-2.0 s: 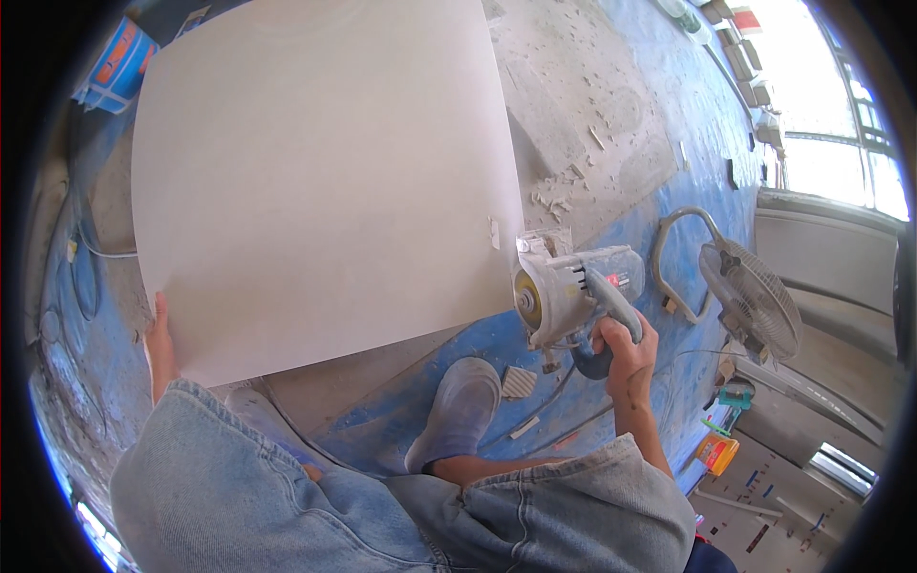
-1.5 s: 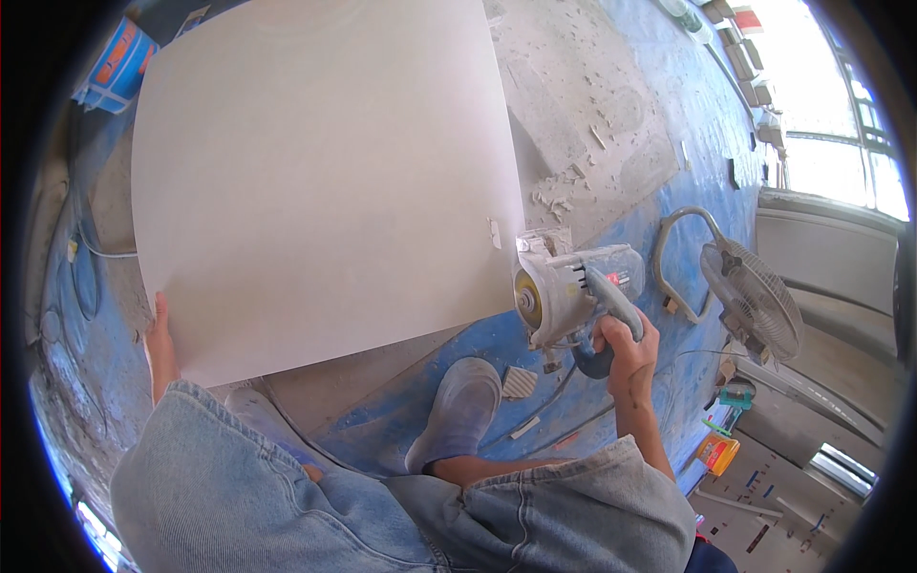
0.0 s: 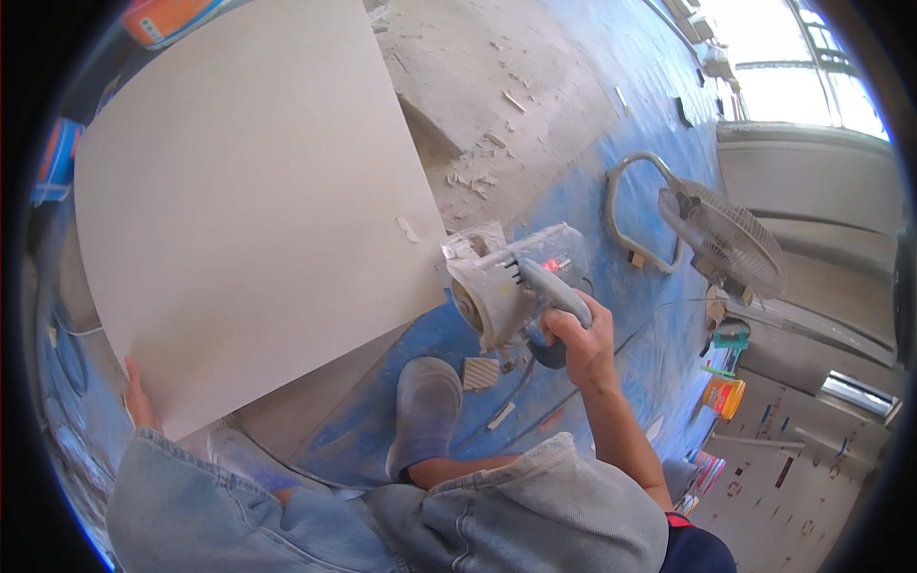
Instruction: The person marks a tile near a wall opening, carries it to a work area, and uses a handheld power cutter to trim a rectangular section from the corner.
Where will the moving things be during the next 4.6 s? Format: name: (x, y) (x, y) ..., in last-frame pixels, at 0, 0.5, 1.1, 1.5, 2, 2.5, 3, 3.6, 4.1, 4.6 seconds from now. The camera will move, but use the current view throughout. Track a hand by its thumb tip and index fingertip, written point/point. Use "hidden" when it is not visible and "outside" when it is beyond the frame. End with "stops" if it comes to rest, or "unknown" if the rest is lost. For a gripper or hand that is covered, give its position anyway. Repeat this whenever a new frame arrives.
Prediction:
large beige ceramic tile: (255, 222) (251, 220) (255, 222) (256, 218) (257, 219) (259, 220) (261, 218) (233, 210) (249, 187) (249, 187)
grey handheld power tile cutter: (513, 286) (504, 285) (505, 286) (504, 283) (502, 282) (504, 280) (512, 285) (557, 305) (586, 336) (600, 326)
left hand: (128, 357)/(147, 355) (126, 359)/(147, 357) (127, 360)/(144, 360) (128, 359)/(144, 362) (128, 360)/(142, 363) (129, 359)/(145, 360) (128, 358)/(145, 358) (131, 355)/(152, 353) (237, 272)/(216, 210) (331, 407)/(360, 372)
right hand: (557, 313)/(548, 311) (545, 313)/(538, 312) (549, 311)/(539, 310) (548, 308)/(539, 307) (546, 307)/(535, 305) (546, 305)/(536, 302) (559, 310)/(548, 307) (617, 295)/(604, 305) (636, 333)/(627, 332) (535, 325)/(523, 318)

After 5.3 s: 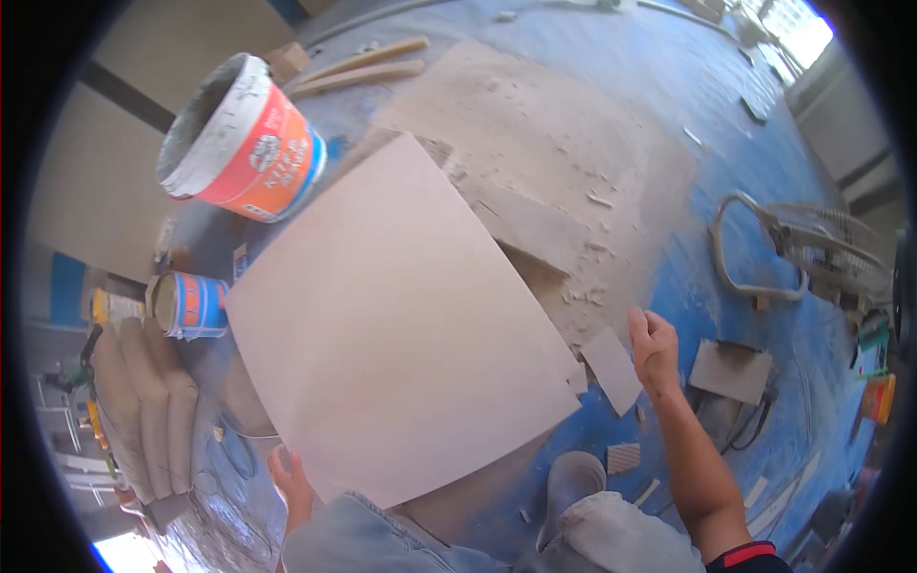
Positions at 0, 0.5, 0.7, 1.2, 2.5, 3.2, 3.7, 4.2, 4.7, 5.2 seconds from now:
large beige ceramic tile: (401, 329) (390, 329) (398, 341) (323, 251) (446, 336) (446, 344) (446, 347) (442, 304) (434, 312) (420, 322)
left hand: (296, 453)/(281, 445) (271, 409)/(286, 406) (258, 421)/(275, 415) (91, 317)/(101, 307) (354, 206)/(345, 219) (315, 440)/(298, 440) (303, 455)/(314, 456) (266, 350)/(271, 366) (256, 340)/(253, 349) (249, 332)/(246, 340)
right hand: (623, 318)/(624, 332) (484, 269)/(500, 287) (511, 296)/(519, 315) (568, 313)/(525, 300) (484, 480)/(471, 493) (608, 305)/(610, 312) (600, 292)/(590, 321) (584, 308)/(575, 328) (547, 331)/(550, 338) (531, 377)/(543, 378)

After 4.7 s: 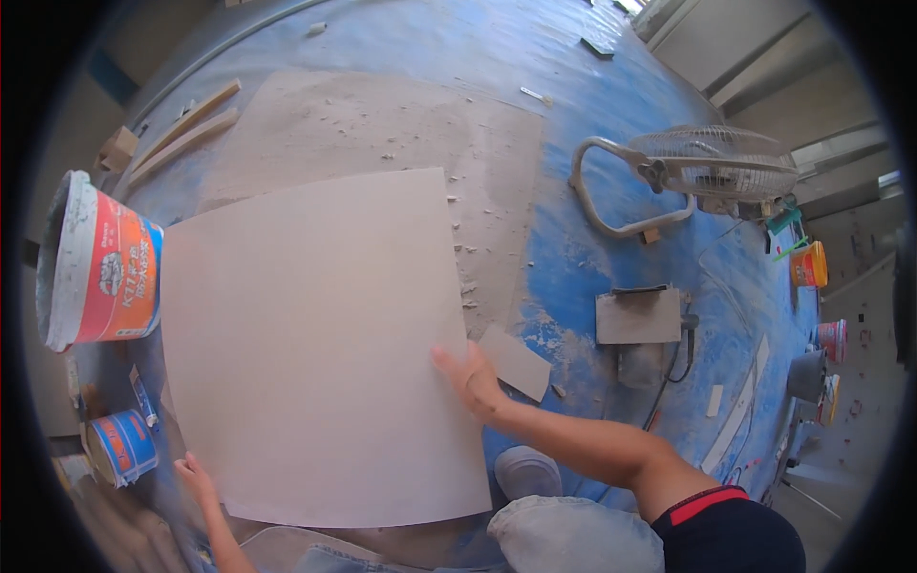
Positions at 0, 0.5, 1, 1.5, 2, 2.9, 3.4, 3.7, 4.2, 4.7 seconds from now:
grey handheld power tile cutter: (640, 332) (640, 332) (640, 332) (638, 337) (638, 352) (535, 193) (516, 190) (515, 191) (516, 195) (563, 259)
left hand: (187, 452)/(189, 461) (178, 446)/(179, 454) (192, 395)/(171, 390) (245, 298)/(210, 299) (236, 297)/(208, 301) (243, 303)/(210, 307) stops
right hand: (435, 349)/(442, 351) (438, 399)/(452, 391) (450, 391)/(463, 383) (696, 307)/(679, 324) (686, 335)/(672, 341) (559, 220)/(555, 215) (542, 208)/(536, 207) (542, 212)/(537, 206) (541, 209)/(538, 207) (605, 245)/(604, 250)

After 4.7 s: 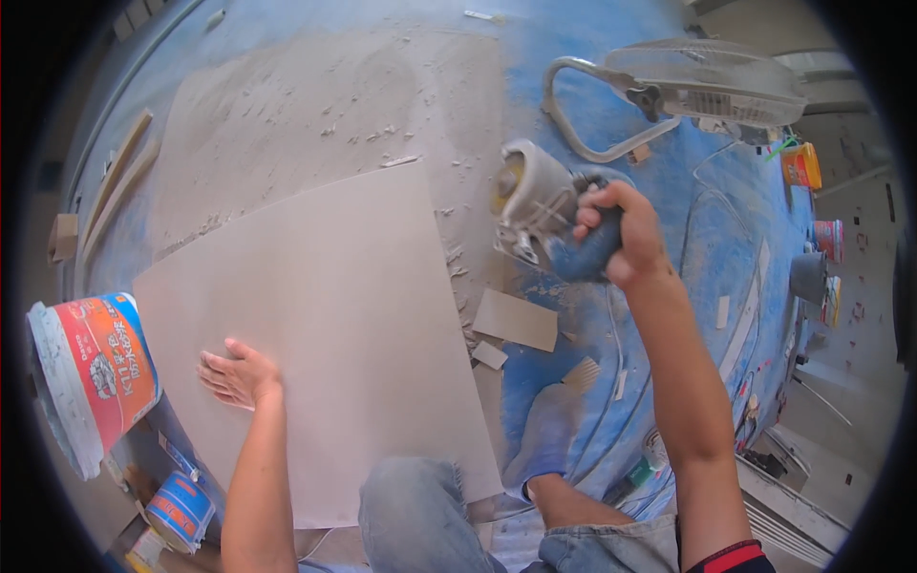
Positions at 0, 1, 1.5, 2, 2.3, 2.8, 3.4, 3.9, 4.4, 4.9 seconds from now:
large beige ceramic tile: (330, 351) (330, 351) (330, 351) (330, 351) (330, 351) (330, 351) (316, 360) (332, 395) (339, 413) (356, 420)
grey handheld power tile cutter: (552, 212) (660, 269) stops
green and grey angle grinder: (646, 463) (646, 463) (662, 468) (649, 418) (565, 444) (534, 476) (618, 447) (615, 470) (576, 529) (560, 538)
left hand: (229, 339)/(201, 355) (199, 315)/(179, 334) (233, 312)/(197, 317) (397, 416)/(383, 398) (529, 519)/(531, 507) (536, 527)/(527, 532) (441, 464)/(451, 440) (425, 516)/(436, 485) (404, 554)/(417, 519) (409, 551)/(425, 516)
right hand: (598, 193)/(597, 198) (656, 476)/(657, 475) (652, 468)/(657, 457) (634, 434)/(651, 394) (551, 475)/(540, 437) (533, 493)/(514, 467) (622, 454)/(614, 426) (616, 478)/(610, 449) (582, 521)/(576, 500) (579, 526)/(564, 508)

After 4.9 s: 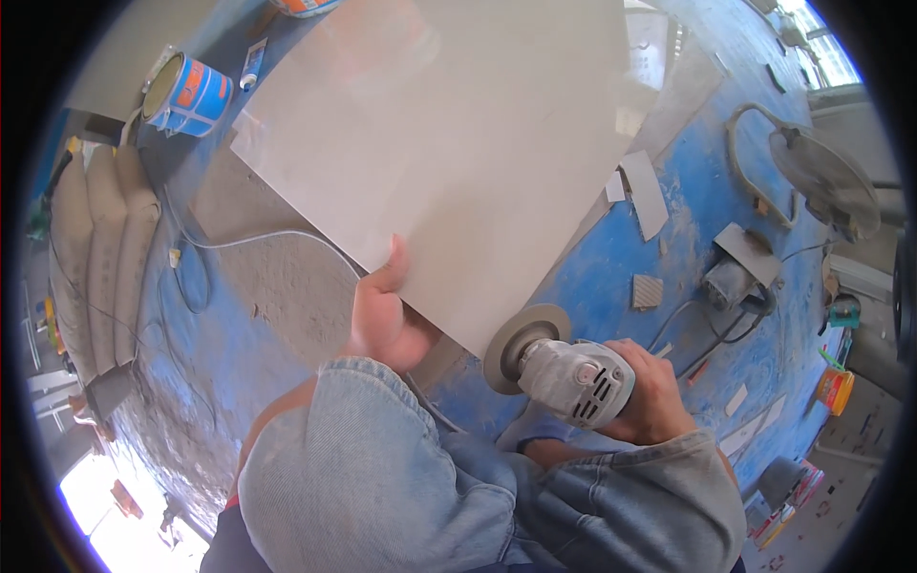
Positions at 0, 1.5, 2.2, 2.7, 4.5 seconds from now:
large beige ceramic tile: (451, 143) hidden hidden (437, 165) hidden
right hand: (579, 410)/(596, 352) (574, 417)/(597, 358) (567, 428)/(602, 356) (563, 434)/(599, 361) (567, 428)/(608, 361)

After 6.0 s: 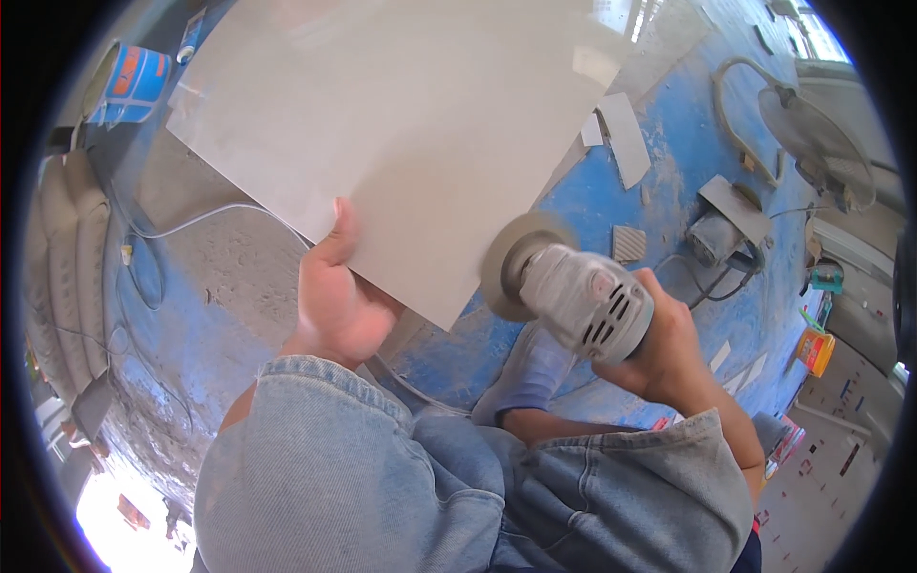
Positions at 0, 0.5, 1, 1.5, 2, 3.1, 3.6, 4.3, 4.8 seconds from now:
green and grey angle grinder: (585, 298) (577, 311) (609, 249) (607, 253) (622, 229) (558, 326) (583, 293) (578, 303) (573, 312)
right hand: (591, 352)/(618, 295) (587, 360)/(612, 301) (620, 311)/(638, 252) (621, 315)/(636, 258) (629, 293)/(645, 236) (574, 366)/(598, 308) (601, 344)/(623, 288) (599, 353)/(622, 298) (591, 355)/(616, 301)

